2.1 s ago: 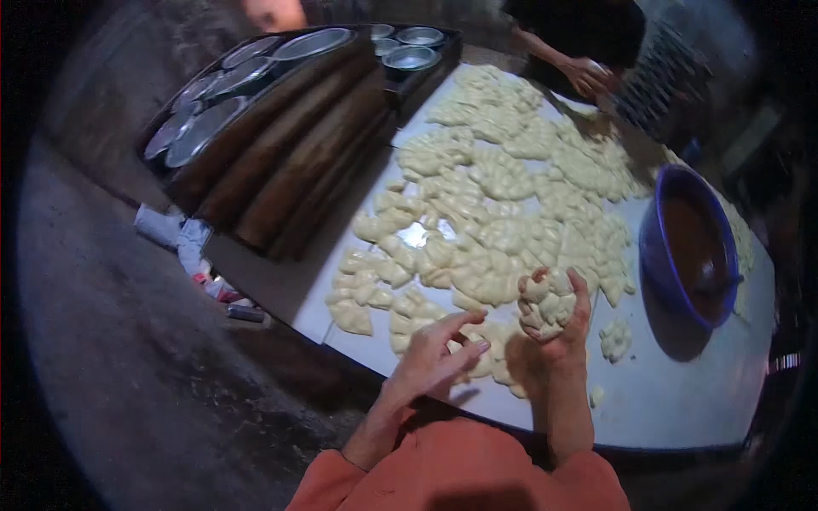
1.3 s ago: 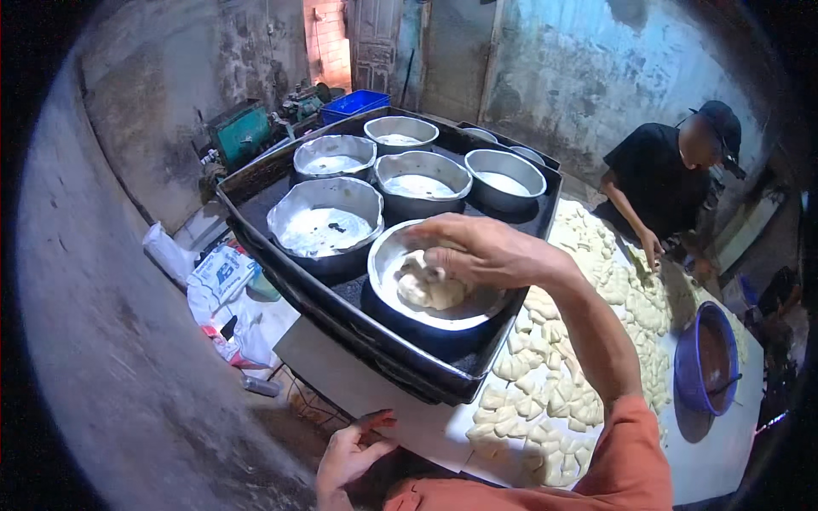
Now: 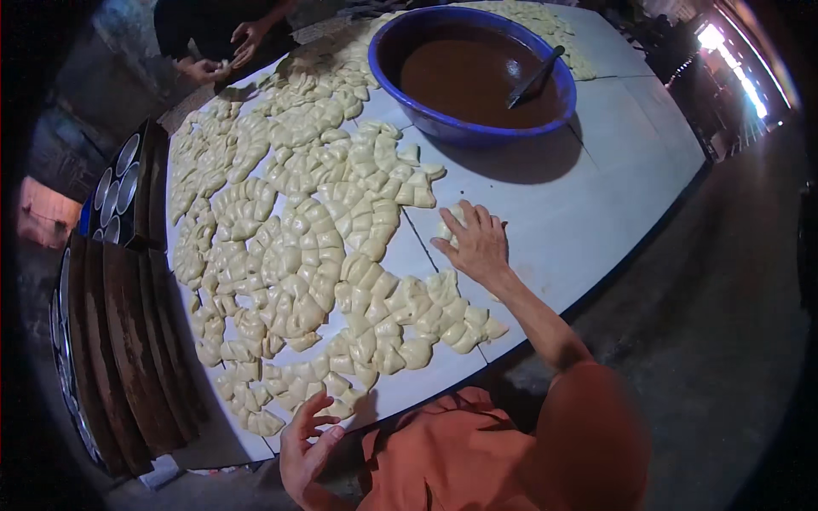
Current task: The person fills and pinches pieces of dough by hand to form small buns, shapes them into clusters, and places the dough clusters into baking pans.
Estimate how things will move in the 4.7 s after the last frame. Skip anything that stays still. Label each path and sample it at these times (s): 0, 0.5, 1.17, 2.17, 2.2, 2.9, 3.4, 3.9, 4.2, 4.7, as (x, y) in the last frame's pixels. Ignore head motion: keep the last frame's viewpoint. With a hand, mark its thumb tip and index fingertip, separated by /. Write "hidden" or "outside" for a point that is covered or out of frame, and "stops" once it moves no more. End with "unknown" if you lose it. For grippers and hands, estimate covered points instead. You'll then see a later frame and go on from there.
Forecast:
cluster of filled dough buns: (455, 225) (455, 220) hidden (89, 419) (89, 419) hidden hidden hidden hidden hidden
small piece of dough: hidden hidden hidden hidden hidden (495, 327) (500, 324) (561, 288) (501, 293) (423, 297)
left hand: (339, 427)/(319, 391) (312, 436)/(294, 405) (241, 457)/(230, 438) (253, 460)/(240, 440) (249, 462)/(234, 442) (348, 376)/(333, 347) (452, 337)/(448, 316) (469, 325)/(462, 300) (504, 305)/(497, 289) (425, 297)/(418, 292)
right hand: (436, 240)/(446, 206) (457, 182)/(438, 193) unknown

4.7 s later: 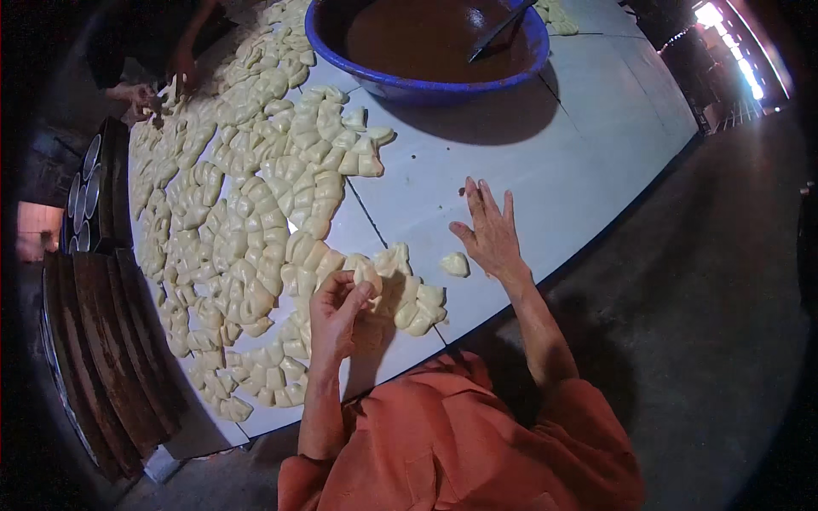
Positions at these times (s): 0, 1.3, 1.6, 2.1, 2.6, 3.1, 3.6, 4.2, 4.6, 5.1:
small piece of dough: (367, 278) (398, 234) (403, 234) (430, 60) (431, 67) (411, 182) (397, 219) (389, 208) (401, 226) (405, 209)
left hand: (367, 279)/(362, 274) (373, 231)/(365, 207) (425, 223)/(393, 177) (376, 220)/(372, 201) (395, 202)/(395, 189) (378, 179)/(387, 178) (377, 194)/(384, 191) (381, 207)/(385, 199) (393, 217)/(399, 203) (349, 209)/(346, 203)
right hand: (451, 221)/(473, 176) (402, 235)/(404, 219) (408, 217)/(404, 203) (426, 60)/(429, 61) (414, 41)/(415, 50) (423, 176)/(419, 153) (389, 204)/(388, 205) (392, 232)/(384, 209) (396, 197)/(406, 195) (408, 217)/(407, 199)

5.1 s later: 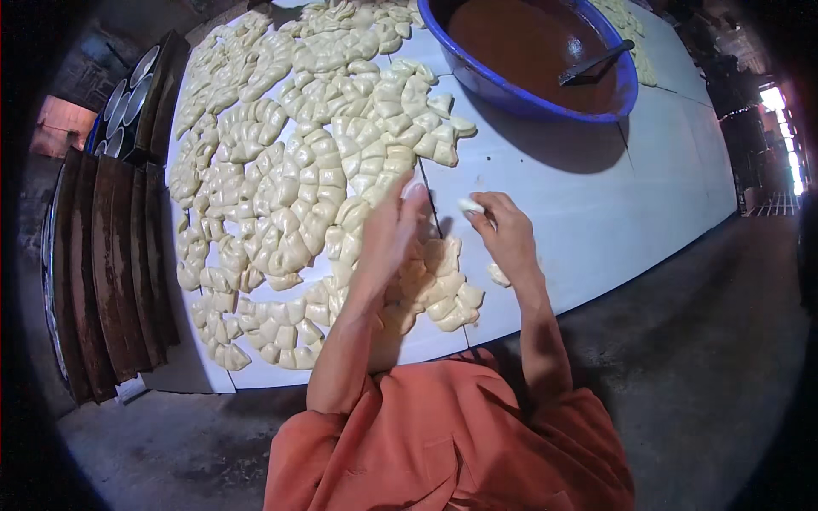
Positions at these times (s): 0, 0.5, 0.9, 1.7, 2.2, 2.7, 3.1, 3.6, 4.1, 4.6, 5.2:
small piece of dough: hidden (432, 262) (445, 251) (430, 252) (448, 245) (470, 238) (462, 236) (480, 238) (465, 243) (485, 202) (509, 211)
left hand: (422, 190)/(416, 183) (393, 261)/(370, 221) (387, 266)/(369, 234) (410, 256)/(402, 245) (396, 254)/(390, 231) (429, 253)/(426, 245) (438, 254)/(431, 245) (415, 239)/(411, 239) (441, 261)/(439, 228) (464, 278)/(444, 200) (526, 209)/(496, 145)
right hand: (472, 215)/(476, 198) (443, 261)/(447, 248) (440, 248)/(446, 226) (427, 252)/(425, 236) (443, 251)/(448, 236) (468, 246)/(466, 235) (441, 246)/(447, 241) (465, 247)/(473, 233) (453, 250)/(452, 244) (506, 197)/(489, 178) (509, 199)/(511, 183)

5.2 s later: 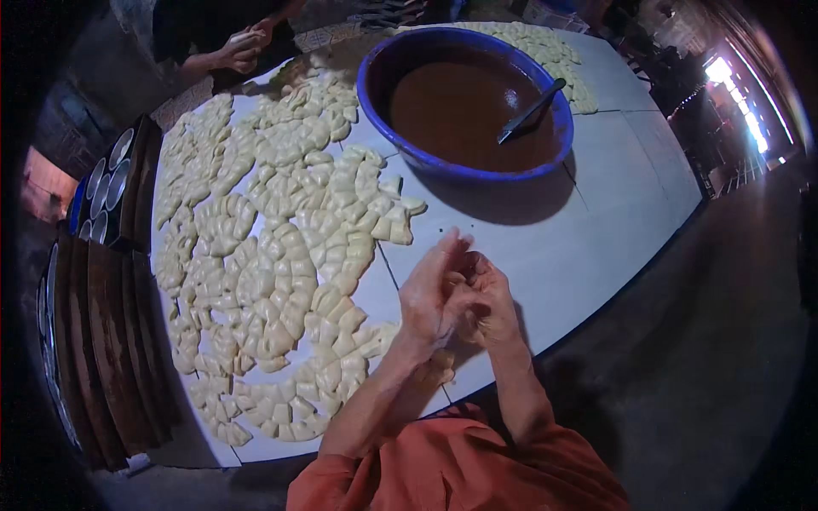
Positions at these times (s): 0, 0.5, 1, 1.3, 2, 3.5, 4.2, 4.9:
small piece of dough: (460, 280) (479, 150) (465, 160) (453, 215) (423, 266) (437, 281) stops
small piece of dough: hidden hidden hidden hidden hidden (417, 320) (431, 329) (437, 324)
left hand: (471, 278)/(436, 225) (451, 260)/(438, 232) (435, 273)/(432, 261) (426, 221)/(449, 219) (411, 245)/(413, 238) (401, 326)/(389, 316) (419, 338)/(412, 317) (437, 337)/(425, 325)
right hand: (456, 271)/(457, 255) (482, 128)/(481, 128) (457, 148)/(460, 151) (459, 174)/(456, 179) (421, 255)/(420, 249) (435, 311)/(426, 302) (437, 333)/(429, 314) (436, 331)/(429, 317)

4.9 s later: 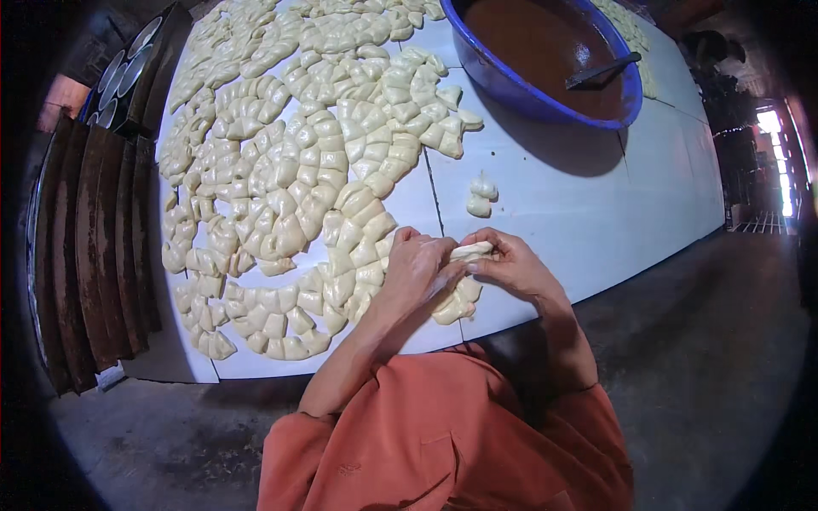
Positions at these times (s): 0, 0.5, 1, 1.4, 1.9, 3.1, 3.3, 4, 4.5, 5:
small piece of dough: (472, 252) (514, 270) (491, 229) (510, 204) (564, 115) (484, 164) (461, 171) (463, 181) (472, 208) (466, 189)
left hand: (469, 266)/(457, 251) (457, 262)/(468, 247) (490, 240)/(483, 200) (497, 195)/(477, 146) (538, 190)/(491, 124) (457, 156)/(466, 158) (454, 171)/(452, 160) (466, 178)/(469, 173) (480, 203)/(482, 184) (447, 166)/(450, 170)
right hand: (469, 259)/(463, 242) (521, 274)/(517, 258) (490, 227)/(487, 206) (500, 207)/(511, 186) (578, 101)/(570, 100) (485, 174)/(487, 147) (459, 188)/(466, 153) (462, 206)/(467, 178) (482, 183)/(491, 187) (483, 186)/(477, 174)

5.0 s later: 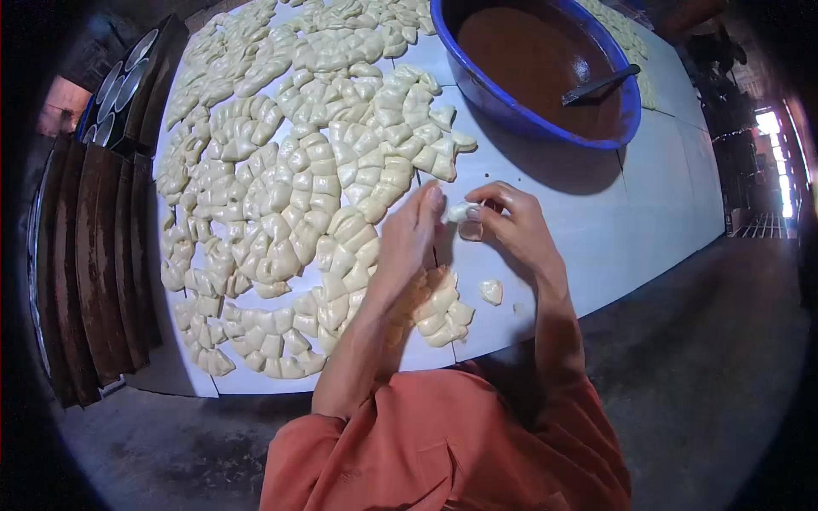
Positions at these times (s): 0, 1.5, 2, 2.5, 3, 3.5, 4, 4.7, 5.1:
small piece of dough: hidden (445, 285) (475, 280) (473, 279) (550, 291) (496, 247) (527, 223) (526, 111) (538, 100)
left hand: (438, 191)/(442, 193) (413, 285)/(414, 263) (418, 278)/(417, 268) (460, 302)/(454, 272) (456, 295)/(459, 281) (486, 255)/(478, 236) (546, 229)/(528, 164) (467, 198)/(465, 184) (483, 194)/(482, 186)
right hand: (474, 210)/(469, 198) (451, 276)/(449, 268) (471, 284)/(472, 271) (467, 280)/(468, 275) (532, 287)/(533, 279) (494, 243)/(491, 231) (526, 215)/(522, 197) (516, 106)/(518, 108) (530, 72)/(528, 81)

